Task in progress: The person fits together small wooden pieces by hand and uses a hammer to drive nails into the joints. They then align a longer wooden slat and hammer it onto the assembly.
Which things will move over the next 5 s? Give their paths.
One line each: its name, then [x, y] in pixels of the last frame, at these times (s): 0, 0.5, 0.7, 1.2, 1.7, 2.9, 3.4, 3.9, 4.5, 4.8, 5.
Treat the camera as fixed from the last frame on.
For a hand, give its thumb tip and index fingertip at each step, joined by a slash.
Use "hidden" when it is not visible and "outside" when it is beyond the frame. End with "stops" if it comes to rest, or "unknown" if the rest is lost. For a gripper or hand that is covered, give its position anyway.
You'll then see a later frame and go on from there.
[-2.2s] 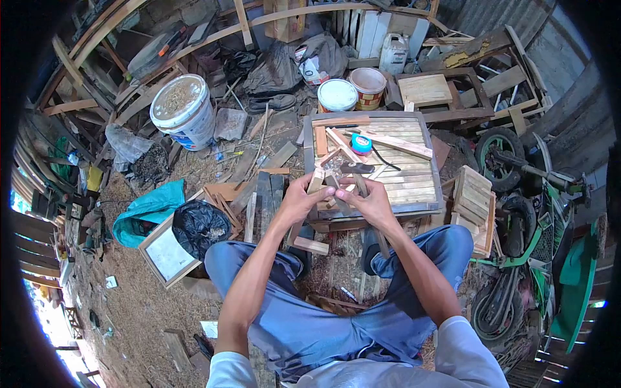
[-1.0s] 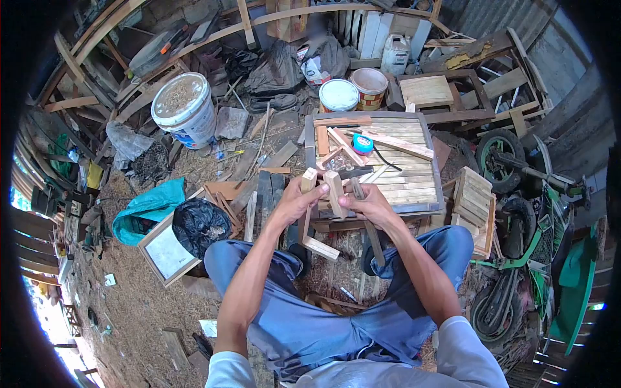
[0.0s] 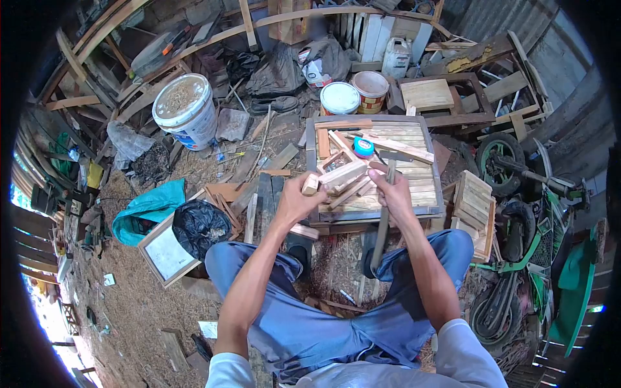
wooden-handled hammer: [386, 202] [365, 192] [367, 192] [370, 190] [370, 191] [367, 225] [371, 221] [372, 211] stops
L-shaped wooden slat assembly: [299, 209] [294, 213] [295, 213] [284, 208] [282, 213] [293, 215] [305, 208] stops
short wooden block: [343, 175] [335, 190] [340, 191] [339, 188] [341, 193] [345, 184] [344, 187] [338, 192] [339, 189] [340, 192] [342, 193]
left hand: [326, 189]/[322, 183] [327, 198]/[318, 177] [314, 183]/[305, 167] [318, 178]/[321, 175] [319, 180]/[321, 179] [327, 178]/[327, 175] [343, 198]/[340, 179] [337, 181]/[332, 167] [337, 187]/[330, 172] [337, 183]/[329, 173] [339, 182]/[329, 172]
right hand: [369, 174]/[370, 167] [344, 205]/[348, 198] [346, 204]/[348, 199] [346, 202]/[350, 199] [346, 203]/[352, 199] [355, 182]/[355, 197] [354, 181]/[349, 200] [342, 194]/[346, 194] [344, 196]/[347, 191] [345, 194]/[345, 196] [346, 192]/[349, 198]

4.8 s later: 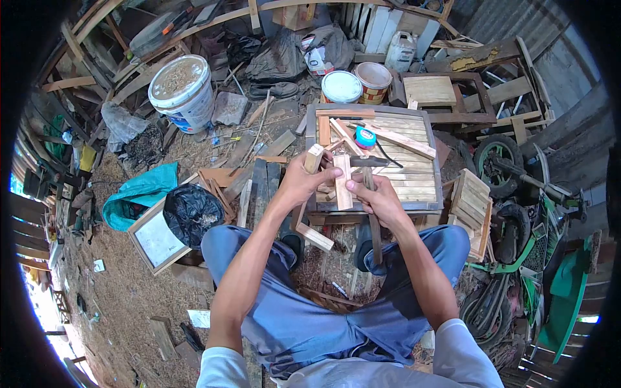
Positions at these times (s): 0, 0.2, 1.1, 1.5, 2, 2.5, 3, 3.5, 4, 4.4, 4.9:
wooden-handled hammer: [372, 206] [373, 205] [378, 205] [380, 203] [371, 186] [374, 183] [378, 183] [381, 186] [381, 187] [380, 207] [367, 211]
L-shaped wooden slat assembly: [302, 199] [303, 199] [304, 201] [298, 204] [295, 202] [297, 206] [294, 209] [291, 199] [290, 198] [288, 200] [286, 205]
short wooden block: [343, 181] [344, 183] [342, 187] [344, 181] [346, 180] [344, 181] [353, 186] [354, 191] [351, 188] [351, 187] [348, 191]
left hand: [340, 173]/[331, 161] [342, 171]/[332, 160] [327, 152]/[325, 156] [328, 156]/[335, 157] [334, 164]/[334, 158] [339, 178]/[334, 156] [334, 173]/[335, 167] [334, 176]/[337, 171] [332, 172]/[335, 169] [333, 171]/[335, 171] [331, 174]/[333, 177]
right hand: [348, 184]/[347, 186] [349, 182]/[351, 188] [345, 188]/[348, 190] [346, 187]/[351, 186] [346, 192]/[358, 184] [346, 193]/[355, 181] [353, 193]/[360, 188] [354, 198]/[361, 194] [351, 196]/[358, 189] [351, 191]/[357, 189] [348, 196]/[354, 195]

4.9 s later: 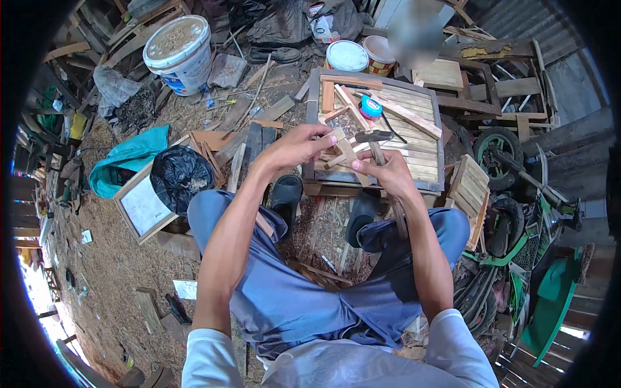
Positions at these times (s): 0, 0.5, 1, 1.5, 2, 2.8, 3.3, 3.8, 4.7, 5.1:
L-shaped wooden slat assembly: [283, 170] [283, 171] [286, 170] [286, 165] [280, 166] [290, 171] [293, 177] [294, 180] [296, 175] [294, 170]
short wooden block: [352, 160] [353, 161] [355, 162] [351, 164] [347, 161] [355, 174] [354, 183] [354, 188] [355, 181] [354, 175]
left hand: [336, 139]/[336, 143] [339, 140]/[338, 142] [344, 142]/[342, 140] [338, 143]/[332, 144] [335, 141]/[331, 144] [344, 152]/[338, 156] [349, 160]/[339, 166] [351, 167]/[346, 164] [347, 160]/[343, 159] [343, 153]/[343, 155]
right hand: [352, 165]/[357, 164] [352, 166]/[357, 164] [353, 165]/[357, 163] [382, 140]/[380, 138] [396, 137]/[398, 138] [358, 142]/[357, 137] [351, 147]/[349, 141] [349, 154]/[346, 148] [350, 148]/[347, 141] [351, 148]/[353, 141]

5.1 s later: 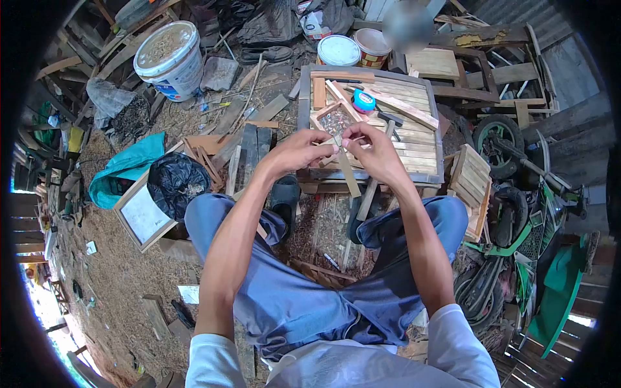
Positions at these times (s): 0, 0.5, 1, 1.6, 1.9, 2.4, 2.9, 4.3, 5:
wooden-handled hammer: [377, 170] [377, 170] [377, 170] [377, 170] [377, 170] [377, 170] [377, 170] [382, 166] [392, 166]
L-shaped wooden slat assembly: [286, 171] [286, 170] [285, 169] [282, 170] [281, 170] [283, 170] [284, 168] [270, 157] [254, 176]
short wooden block: [348, 173] [348, 171] [353, 168] [354, 164] [353, 166] [353, 166] [352, 166] [408, 153] [408, 153]
left hand: [335, 151]/[335, 152] [336, 148]/[334, 152] [335, 144]/[336, 143] [336, 137]/[335, 135] [335, 128]/[328, 140] [335, 133]/[328, 141] [338, 137]/[332, 135] [325, 142]/[320, 122] [304, 167]/[300, 151]
right hand: [343, 145]/[346, 137] [339, 151]/[341, 145] [342, 147]/[343, 143] [343, 145]/[345, 142] [342, 147]/[343, 144] [343, 145]/[344, 142] [343, 146]/[344, 144] [373, 145]/[389, 129] [391, 146]/[400, 135]

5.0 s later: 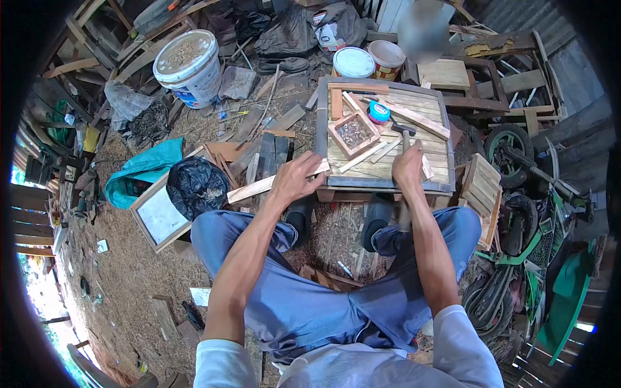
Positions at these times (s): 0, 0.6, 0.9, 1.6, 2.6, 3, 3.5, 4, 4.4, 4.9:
wooden-handled hammer: [406, 173] [344, 166] [348, 165] [344, 166] [341, 163] [342, 159] [339, 159] [338, 160] stops
left hand: [322, 174]/[319, 159] [326, 174]/[323, 160] [330, 172]/[324, 159] [331, 175]/[329, 168] [325, 179]/[318, 168] [323, 179]/[317, 169] [320, 179]/[314, 169] [321, 180]/[313, 170] [323, 178]/[316, 168] [325, 178]/[318, 166]
right hand: [405, 155]/[413, 144] [341, 175]/[342, 167] [340, 172]/[340, 162] [337, 176]/[337, 168] [334, 175]/[335, 170] [335, 170]/[335, 166] [330, 168]/[331, 164] stops

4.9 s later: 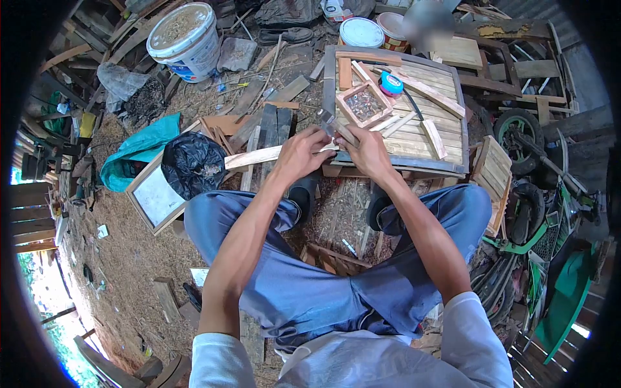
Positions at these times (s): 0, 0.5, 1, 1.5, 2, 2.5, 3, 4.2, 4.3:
right hand: [340, 142]/[341, 134] [341, 144]/[341, 136] [343, 144]/[341, 135] [342, 146]/[341, 136] [346, 145]/[344, 133] [342, 145]/[341, 134] [343, 141]/[345, 133] [345, 146]/[348, 135] [349, 145]/[354, 136]

